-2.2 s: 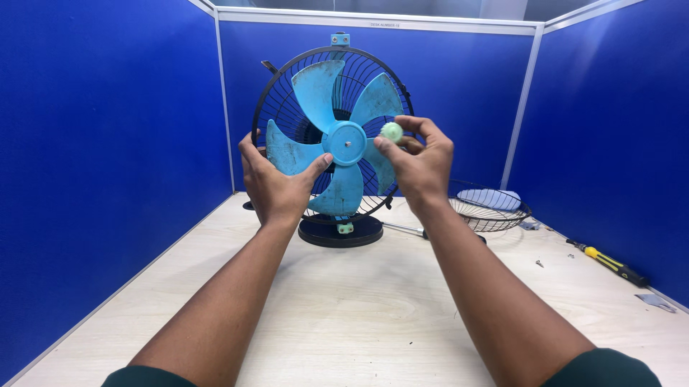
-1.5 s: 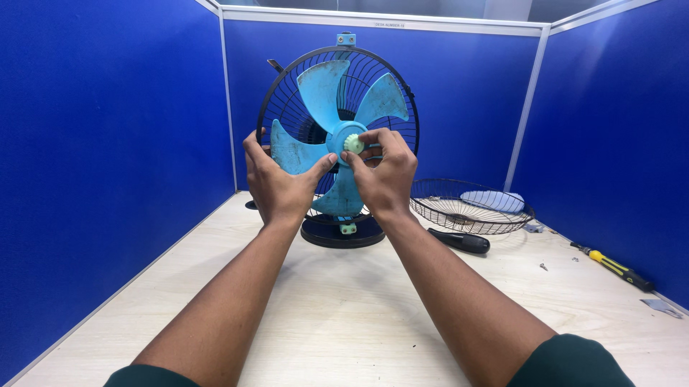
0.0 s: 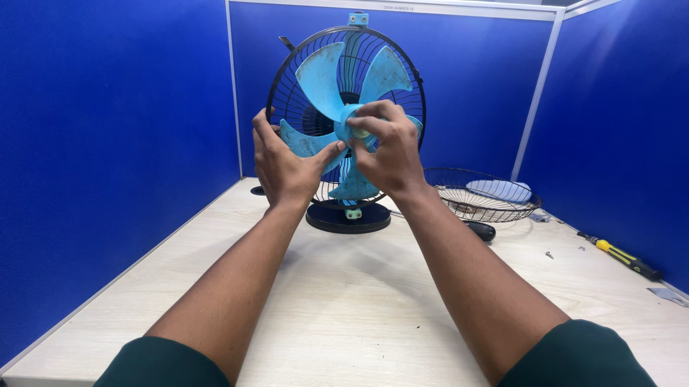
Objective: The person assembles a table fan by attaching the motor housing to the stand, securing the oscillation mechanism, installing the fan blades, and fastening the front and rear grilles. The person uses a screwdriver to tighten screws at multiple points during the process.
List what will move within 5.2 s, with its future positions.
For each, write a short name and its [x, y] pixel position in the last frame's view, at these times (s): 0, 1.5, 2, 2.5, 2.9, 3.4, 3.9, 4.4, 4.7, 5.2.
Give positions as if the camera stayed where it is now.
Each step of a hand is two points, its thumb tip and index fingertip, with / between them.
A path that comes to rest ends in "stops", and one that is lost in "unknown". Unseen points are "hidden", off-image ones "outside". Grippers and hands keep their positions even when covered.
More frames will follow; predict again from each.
black wire front grille: [479, 197] [479, 197] [479, 197] [479, 193] [489, 144] [546, 103] [442, 119] [376, 114] [364, 115] [358, 120]
left hand: [343, 146]/[270, 112] [331, 144]/[269, 113] [302, 147]/[269, 114] [285, 159]/[275, 119] [268, 156]/[288, 158] [269, 154]/[287, 157] [276, 144]/[269, 126] [283, 141]/[250, 121] [266, 141]/[249, 118] [266, 136]/[269, 120]
right hand: [355, 134]/[351, 122] [353, 133]/[355, 116] [437, 157]/[425, 144] [454, 211]/[455, 206] [521, 152]/[524, 148] [604, 133]/[590, 149] [502, 134]/[493, 144] [433, 130]/[443, 123] [420, 132]/[433, 122] [409, 144]/[437, 124]

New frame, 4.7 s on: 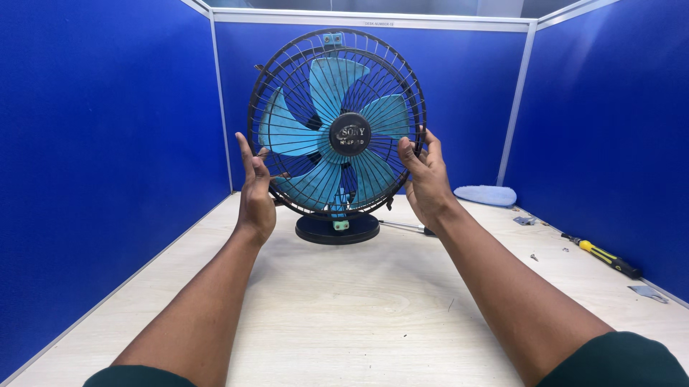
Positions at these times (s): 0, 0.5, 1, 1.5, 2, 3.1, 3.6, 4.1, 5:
black wire front grille: [346, 129] [340, 134] [339, 136] stops
left hand: [252, 157]/[235, 134] [252, 152]/[255, 135] [268, 152]/[250, 140] [278, 153]/[234, 131] [285, 156]/[237, 131] [254, 173]/[276, 187] [263, 159]/[265, 201] [291, 162]/[268, 206] [321, 188]/[287, 173]
right hand: [403, 142]/[417, 131] [393, 154]/[421, 133] [392, 151]/[424, 134] [391, 151]/[425, 137] [391, 154]/[414, 144] [375, 174]/[392, 151] [374, 177]/[397, 149] [379, 179]/[407, 148] [379, 222]/[373, 218]

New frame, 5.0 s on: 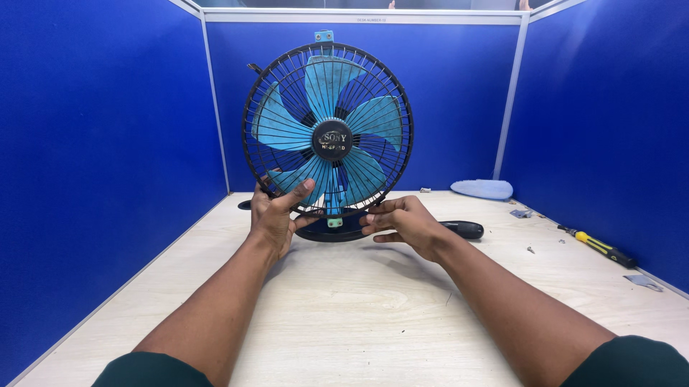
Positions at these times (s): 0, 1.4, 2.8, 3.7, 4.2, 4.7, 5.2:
left hand: [315, 184]/[281, 171] [304, 89]/[261, 52] [302, 91]/[269, 53] [302, 91]/[268, 54] [299, 91]/[273, 62] [304, 94]/[258, 49] [263, 159]/[276, 161]
right hand: [374, 217]/[369, 214] [368, 170]/[384, 159] [400, 81]/[393, 72] [401, 90]/[397, 86] [368, 161]/[401, 81] [372, 160]/[401, 94] [371, 197]/[399, 153]

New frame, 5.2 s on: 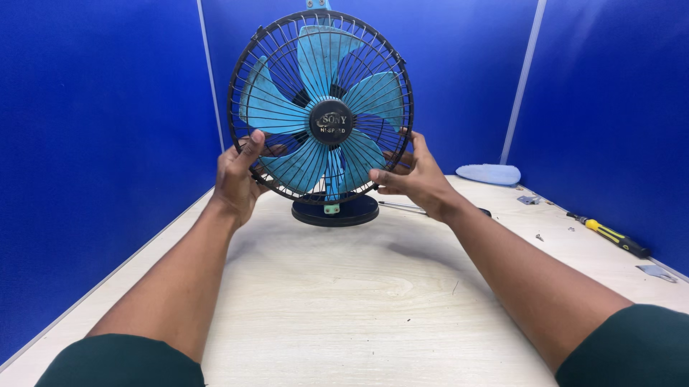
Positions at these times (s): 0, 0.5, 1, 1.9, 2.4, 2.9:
black-handled screwdriver: [422, 210] [437, 210] [518, 219] [531, 229] [545, 240] hidden
left hand: [261, 135]/[275, 139] [280, 164]/[286, 171] [282, 164]/[289, 173] [294, 183]/[266, 195] [364, 137]/[342, 134] [371, 152]/[352, 146]
right hand: [371, 176]/[402, 132] [437, 221]/[432, 206] [521, 230]/[525, 217] [471, 206]/[479, 189] [444, 148]/[443, 131] [441, 140]/[441, 124]

